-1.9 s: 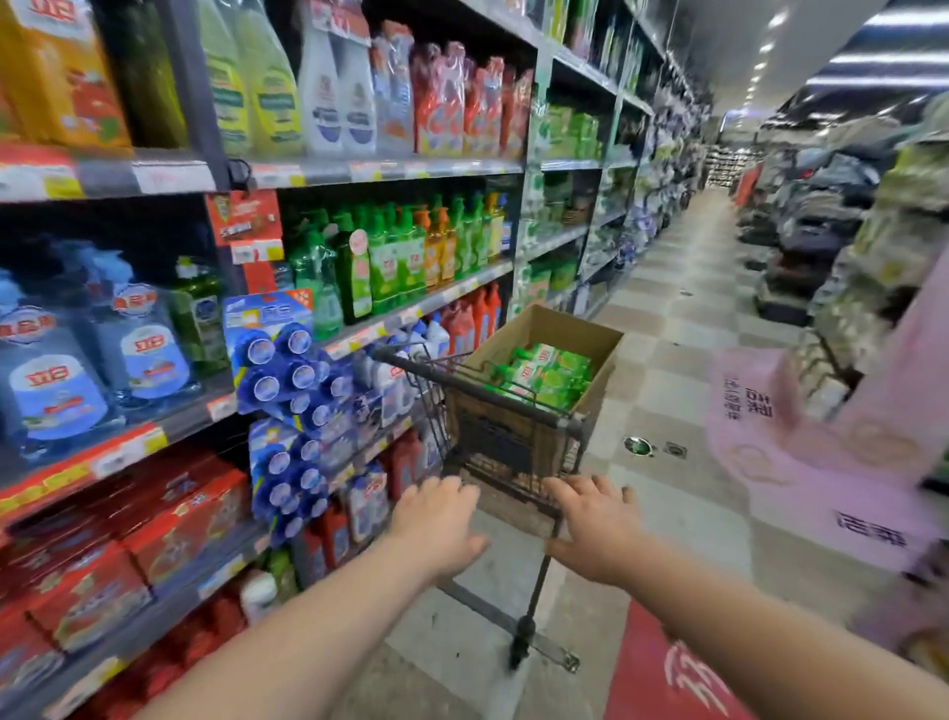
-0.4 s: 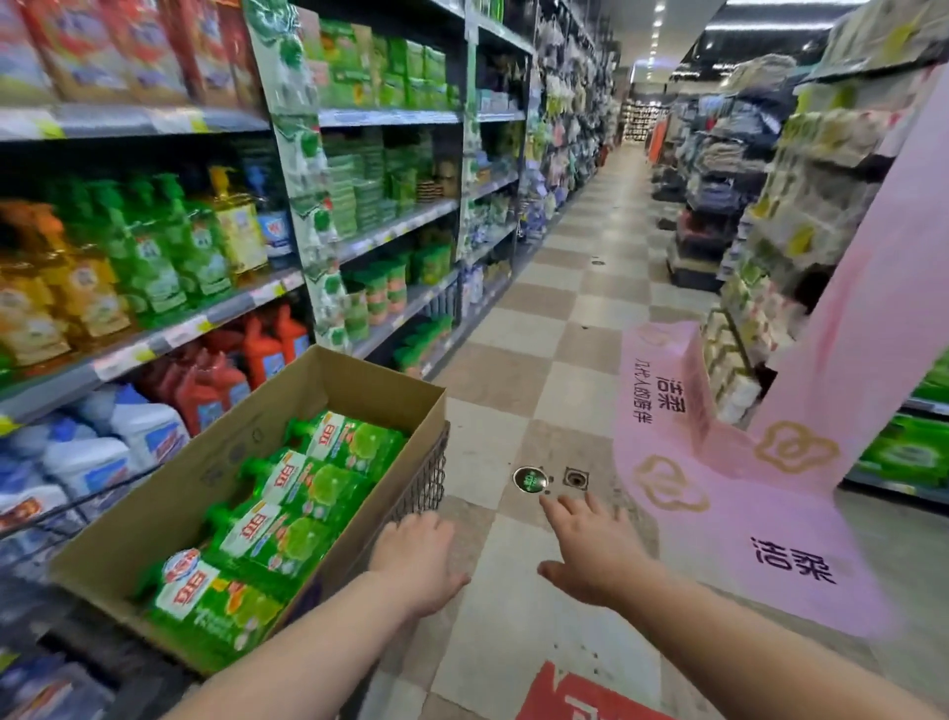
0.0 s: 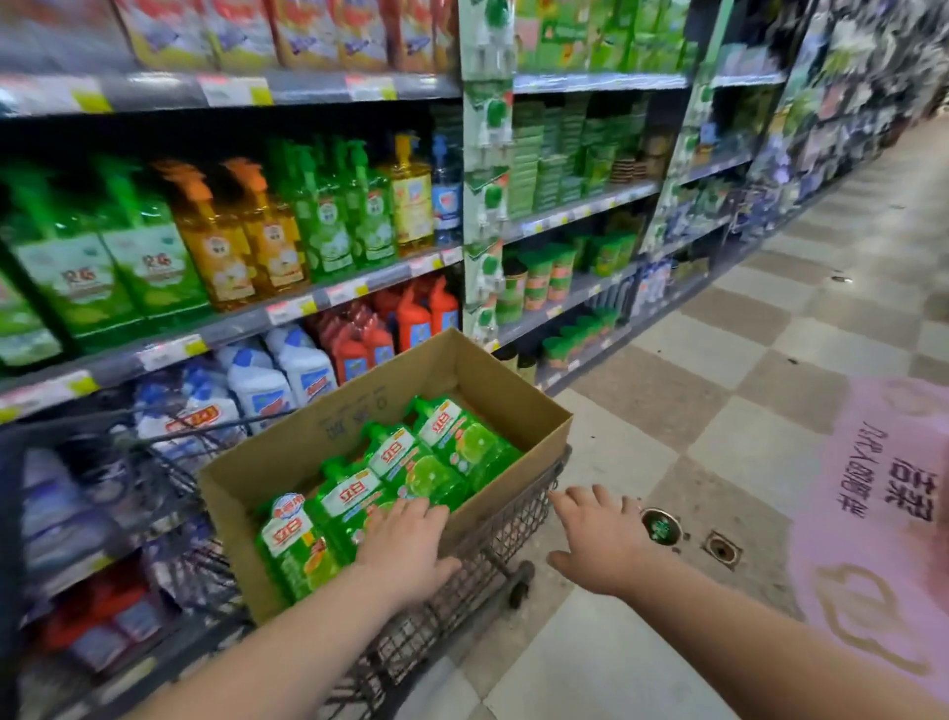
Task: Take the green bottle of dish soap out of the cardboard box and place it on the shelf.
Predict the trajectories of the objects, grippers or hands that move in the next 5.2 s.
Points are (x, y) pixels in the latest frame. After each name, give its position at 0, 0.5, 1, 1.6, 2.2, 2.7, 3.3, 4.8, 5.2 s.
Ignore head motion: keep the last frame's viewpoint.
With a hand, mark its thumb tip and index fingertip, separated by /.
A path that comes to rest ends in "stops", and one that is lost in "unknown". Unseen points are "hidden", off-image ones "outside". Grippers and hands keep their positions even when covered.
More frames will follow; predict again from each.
green dish soap pump bottle: (463, 441) (463, 441) (463, 441) (458, 439) (452, 415) (403, 396) (198, 517) hidden hidden
left hand: (464, 557)/(447, 504) (419, 444)/(402, 418) (433, 437)/(414, 424) (452, 441)/(426, 431) (451, 406)/(414, 411) (402, 384)/(358, 386) (203, 509)/(132, 508) unknown
right hand: (544, 544)/(548, 478) (482, 433)/(480, 393) (470, 421)/(468, 396) (447, 439)/(453, 420) (439, 401)/(445, 394) (385, 382)/(381, 374) (157, 510)/(136, 494) unknown

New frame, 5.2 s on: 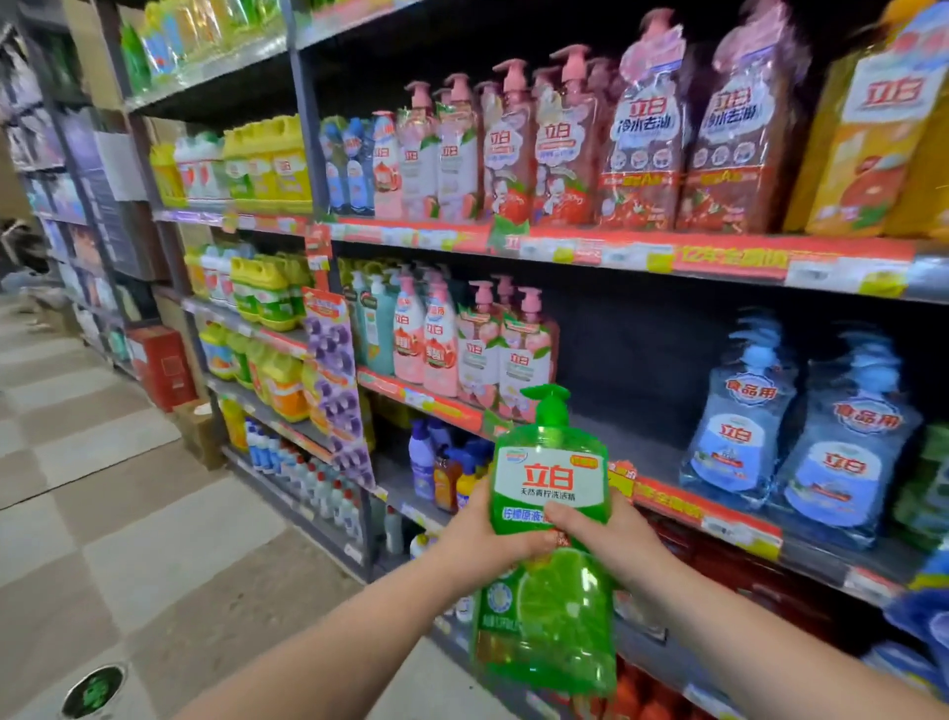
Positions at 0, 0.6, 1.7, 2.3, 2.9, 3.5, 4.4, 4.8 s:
green dish soap pump bottle: (547, 546) (584, 442) (612, 377) (613, 367) (598, 354) (598, 354) hidden hidden
left hand: (557, 547)/(527, 485) (585, 440)/(576, 408) (570, 325)/(575, 302) (556, 344)/(549, 317) (559, 341)/(559, 307) (592, 457)/(606, 429) outside unknown
right hand: (540, 507)/(554, 484) (580, 421)/(588, 410) (610, 390)/(644, 365) (610, 376)/(639, 358) (607, 378)/(634, 350) (626, 480)/(661, 446) unknown

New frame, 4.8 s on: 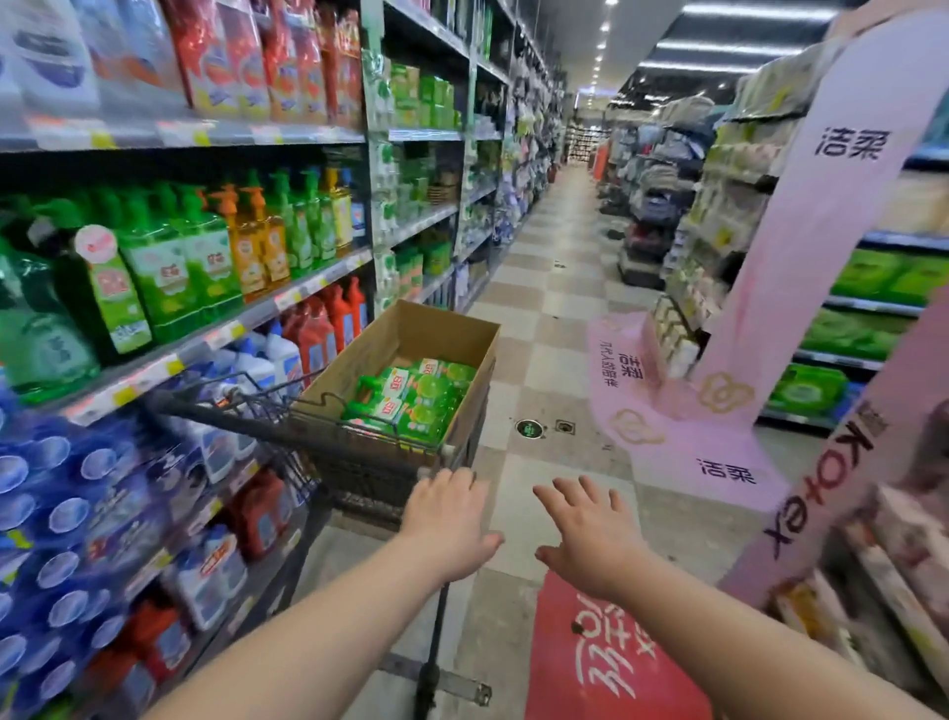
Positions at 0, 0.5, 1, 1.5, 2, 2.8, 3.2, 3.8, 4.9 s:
green dish soap pump bottle: (415, 389) (415, 389) (415, 389) (415, 389) (415, 389) (416, 391) (422, 381) (418, 340) (472, 385)
left hand: (505, 529)/(481, 486) (524, 418)/(508, 395) (533, 373)/(516, 360) (483, 363)/(460, 357) (432, 364)/(409, 365) (427, 387)/(392, 397) (427, 377)/(394, 401) (418, 336)/(402, 344) (474, 372)/(473, 380)
right hand: (532, 541)/(534, 477) (547, 421)/(552, 386) (558, 364)/(554, 340) (506, 346)/(491, 328) (453, 349)/(436, 339) (410, 390)/(404, 384) (418, 374)/(414, 368) (409, 330)/(402, 328) (453, 384)/(447, 375)

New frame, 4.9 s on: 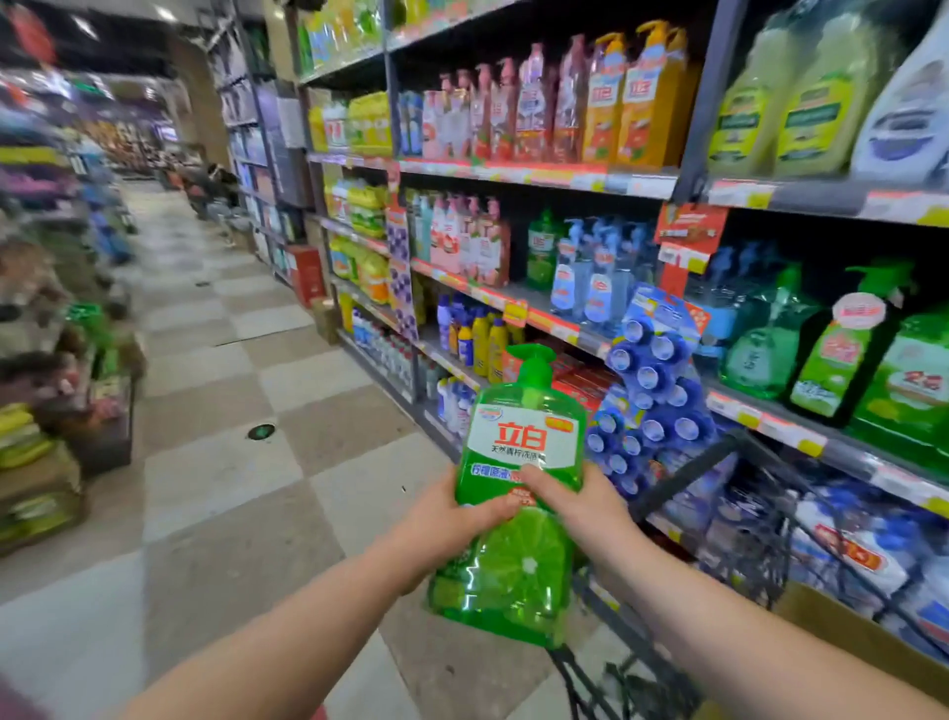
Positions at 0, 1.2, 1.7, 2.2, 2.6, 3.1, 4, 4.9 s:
green dish soap pump bottle: (515, 502) (379, 306) (409, 272) (453, 265) (504, 248) (522, 247) (545, 246) (553, 242)
left hand: (523, 499)/(505, 484) (383, 307)/(376, 306) (415, 276)/(416, 275) (462, 273)/(465, 271) (511, 261)/(513, 256) (526, 262)/(529, 257) (519, 237)/(530, 217) (542, 241)/(544, 221)
right hand: (518, 473)/(527, 463) (382, 299)/(388, 292) (415, 266)/(427, 266) (465, 270)/(476, 269) (512, 253)/(528, 250) (528, 265)/(551, 252) (554, 267)/(576, 264) (565, 255)/(585, 256)

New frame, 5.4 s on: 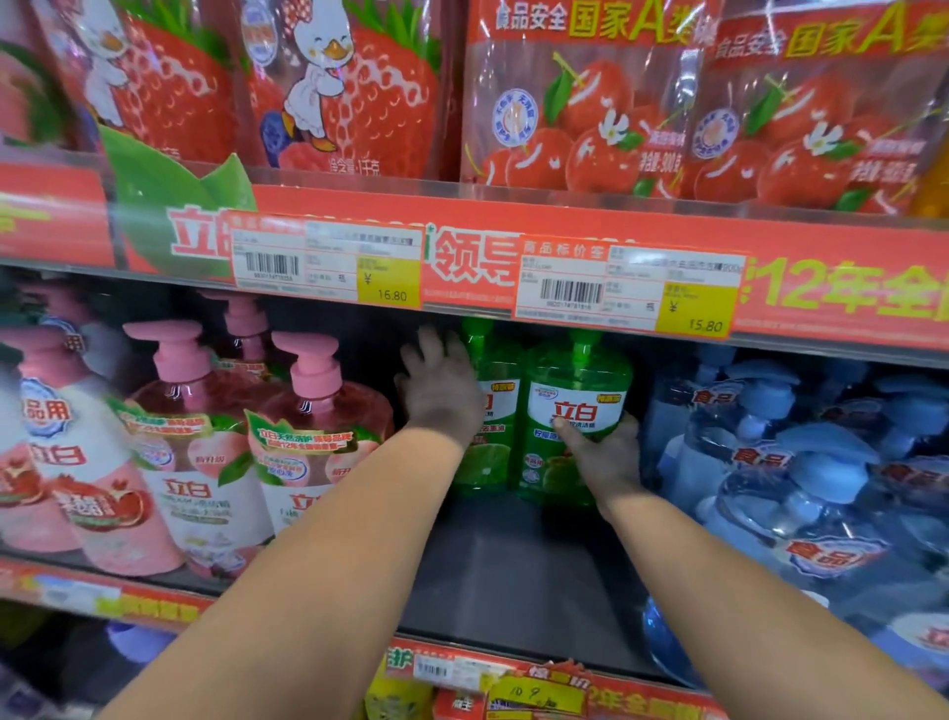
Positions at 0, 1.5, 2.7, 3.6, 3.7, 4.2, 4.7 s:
green dish soap pump bottle: (485, 416) (464, 405) stops
left hand: (469, 385)/(443, 327) outside unknown
right hand: (555, 420)/(596, 415) outside unknown

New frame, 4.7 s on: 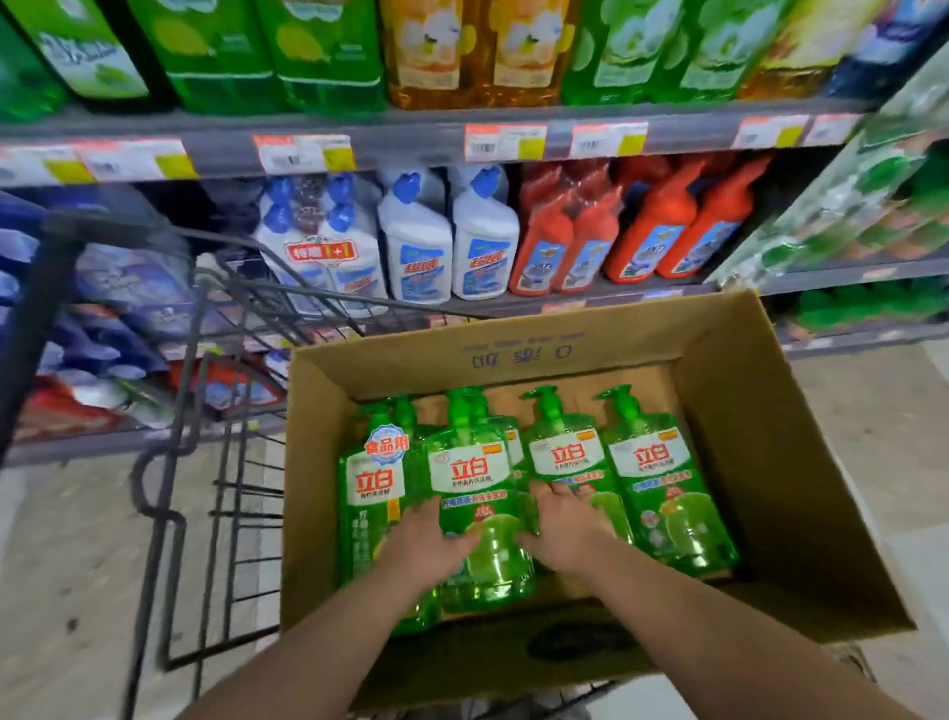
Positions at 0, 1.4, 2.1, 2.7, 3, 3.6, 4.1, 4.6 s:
green dish soap pump bottle: (477, 508) (519, 486) (273, 640) hidden hidden hidden outside outside
left hand: (483, 531)/(447, 495) (527, 504)/(497, 486) (299, 662)/(247, 639) unknown
right hand: (512, 535)/(531, 474) (510, 483)/(517, 451) (236, 643)/(218, 575) unknown

